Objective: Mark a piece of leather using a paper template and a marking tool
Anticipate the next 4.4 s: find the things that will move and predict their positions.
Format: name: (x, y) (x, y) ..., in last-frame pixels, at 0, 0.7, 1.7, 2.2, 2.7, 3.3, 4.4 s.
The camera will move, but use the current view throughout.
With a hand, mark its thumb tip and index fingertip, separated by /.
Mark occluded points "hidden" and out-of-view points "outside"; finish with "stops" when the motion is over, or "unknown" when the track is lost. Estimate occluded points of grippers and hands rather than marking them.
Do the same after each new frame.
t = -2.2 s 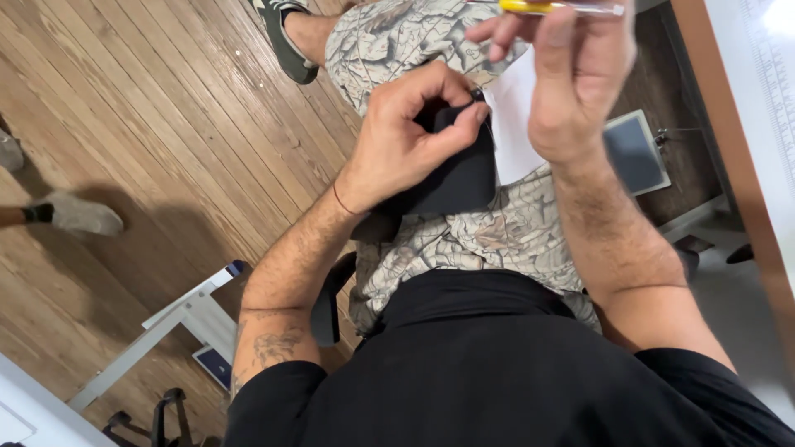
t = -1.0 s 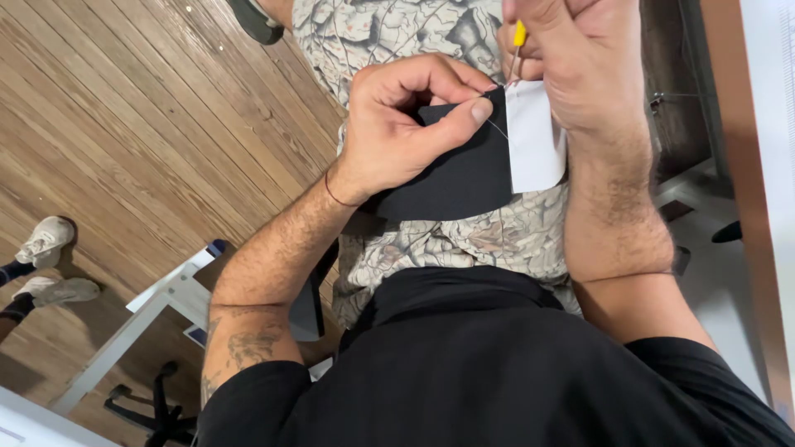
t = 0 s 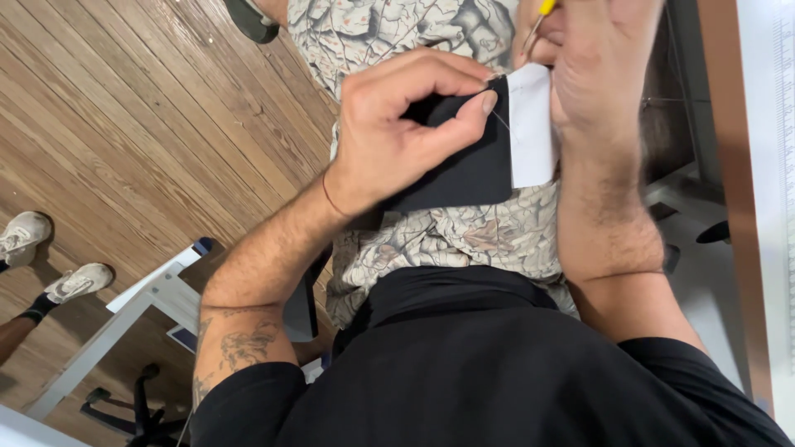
black leather piece stitched to a white piece: (484, 164) (478, 174) (471, 178) (468, 179) (462, 184) (457, 187) (491, 195)
seam ripper with yellow and clear handle: (547, 7) (541, 69) (512, 147) (503, 149) (487, 140) (488, 158) (551, 43)
left hand: (490, 98)/(479, 95) (469, 122)/(461, 122) (462, 127)/(454, 116) (463, 127)/(455, 116) (464, 128)/(452, 119) (454, 127)/(443, 120) (496, 138)/(483, 141)
right hand: outside/(548, 16) (599, 89)/(531, 43) (496, 153)/(515, 145) (487, 154)/(505, 146) (480, 144)/(495, 136) (477, 162)/(491, 156) (563, 68)/(572, 41)

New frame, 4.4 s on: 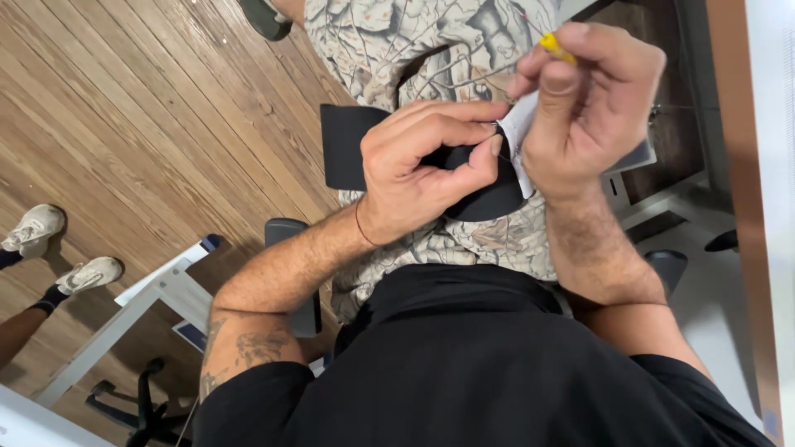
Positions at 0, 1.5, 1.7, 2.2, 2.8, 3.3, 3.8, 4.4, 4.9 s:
black leather piece stitched to a white piece: (494, 192) (475, 215) (478, 200) (483, 179) (469, 171) stops
seam ripper with yellow and clear handle: (555, 47) (544, 91) (539, 51) (556, 30) (507, 125) (504, 132) (514, 121) (536, 144) (543, 136)
left hand: (500, 138)/(488, 140) (493, 168)/(498, 148) (478, 147)/(477, 143) (463, 117)/(464, 119) (439, 113)/(446, 115) (440, 118)/(447, 116) (436, 123)/(445, 120) stops
right hand: (566, 71)/(576, 46) (552, 110)/(563, 81) (542, 69)/(553, 43) (555, 44)/(575, 28) (506, 119)/(535, 128) (504, 126)/(533, 134) (512, 119)/(522, 110) (509, 134)/(505, 130) (516, 127)/(511, 123)

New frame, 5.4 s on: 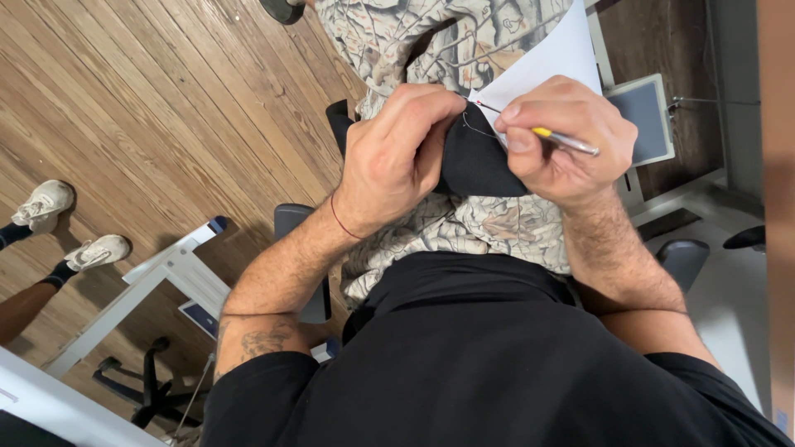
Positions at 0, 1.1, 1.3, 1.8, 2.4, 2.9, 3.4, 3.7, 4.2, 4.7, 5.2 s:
black leather piece stitched to a white piece: (475, 155) (474, 166) (475, 167) (471, 170) (471, 169) (469, 165) (462, 161) (461, 162) (461, 168) (465, 172) (469, 166)
seam ripper with yellow and clear handle: (543, 133) (548, 138) (546, 134) (536, 147) (535, 148) (498, 120) (518, 133) (516, 132) (517, 131) (526, 134) (564, 102)
left hand: (445, 108)/(458, 106) (472, 114)/(467, 90) (463, 113)/(460, 111) (460, 117)/(459, 115) (459, 117)/(458, 117) (456, 110)/(458, 110) (451, 108)/(455, 111) (449, 109)/(451, 112) (448, 112)/(453, 111) (454, 120)/(459, 119) (456, 116)/(458, 110)
right hand: (513, 120)/(510, 114) (518, 117)/(528, 118) (518, 114)/(528, 110) (506, 127)/(516, 127) (505, 128)/(513, 130) (501, 123)/(512, 118) (492, 123)/(504, 113) (488, 120)/(499, 112) (488, 121)/(500, 110) (498, 130)/(506, 118) (556, 106)/(580, 80)

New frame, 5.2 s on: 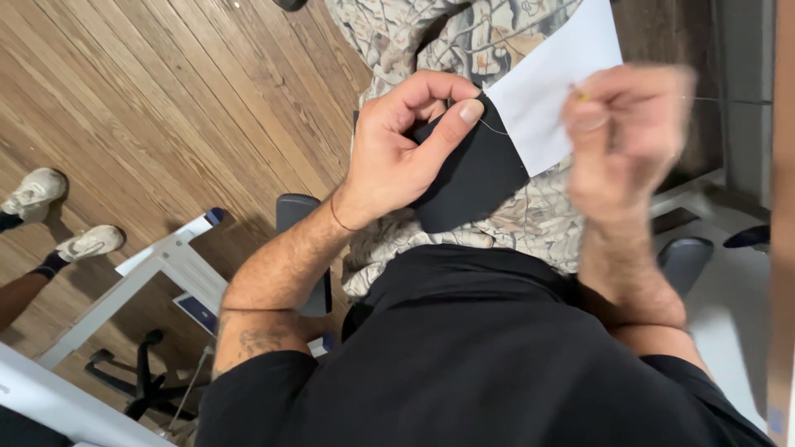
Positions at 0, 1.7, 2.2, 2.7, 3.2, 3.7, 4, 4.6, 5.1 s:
black leather piece stitched to a white piece: (482, 159) outside outside outside outside outside outside outside outside
seam ripper with yellow and clear handle: (581, 96) outside outside outside outside outside outside outside outside
left hand: (471, 108)/(473, 102) outside outside outside outside outside outside outside outside
right hand: (574, 99)/(598, 73) outside/(745, 443) outside outside outside outside outside outside outside

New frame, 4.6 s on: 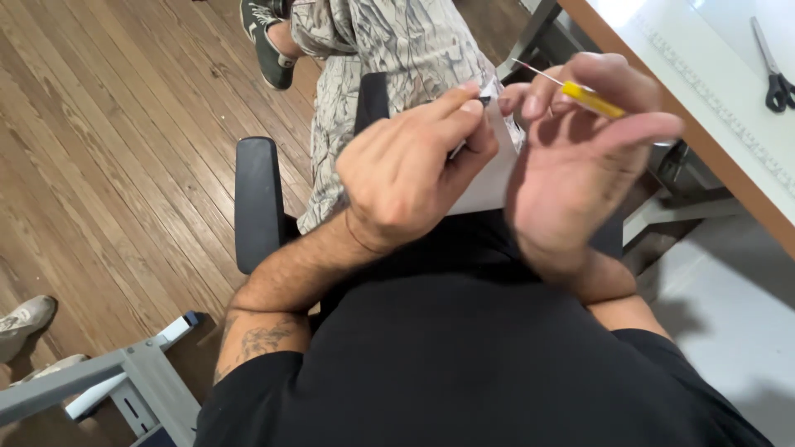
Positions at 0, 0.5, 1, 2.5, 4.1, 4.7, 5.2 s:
black leather piece stitched to a white piece: (484, 168) (467, 173) (456, 193) (449, 209) (397, 27) outside outside
seam ripper with yellow and clear handle: (590, 99) (579, 64) (510, 109) (492, 129) hidden outside outside
left hand: (490, 110)/(479, 109) (474, 133)/(475, 126) (465, 153)/(469, 154) (464, 162)/(465, 161) outside/(356, 1) outside outside
right hand: (660, 124)/(580, 61) (624, 59)/(541, 83) (537, 58)/(502, 107) (493, 91)/(482, 136) outside outside outside

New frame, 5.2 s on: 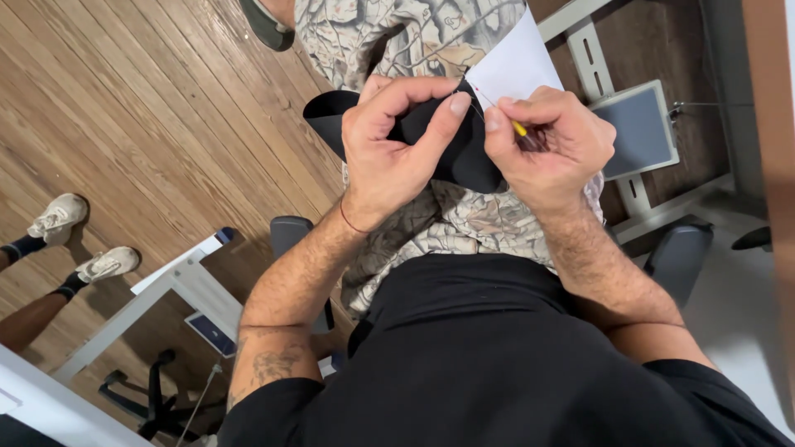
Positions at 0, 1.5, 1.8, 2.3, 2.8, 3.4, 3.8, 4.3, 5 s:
black leather piece stitched to a white piece: (466, 143) (488, 134) (486, 134) (479, 134) (478, 135) (484, 134) (500, 146) (514, 157) outside
seam ripper with yellow and clear handle: (518, 128) (534, 137) (532, 136) (531, 136) (510, 104) (539, 116) (576, 34) (635, 40) (658, 33)
left hand: (460, 101)/(452, 90) (490, 82)/(494, 85) (486, 80)/(490, 86) (478, 79)/(485, 80) (473, 83)/(482, 76) (479, 89)/(480, 75) (495, 136)/(470, 139) (512, 150)/(496, 159) (483, 137)/(463, 135)
right hand: (492, 107)/(507, 108) (511, 115)/(527, 115) (506, 114)/(523, 119) (505, 111)/(520, 109) (511, 115)/(527, 111) (515, 112)/(544, 93) (560, 28)/(541, 12) (605, 94)/(625, 50) (642, 33)/(644, 7)

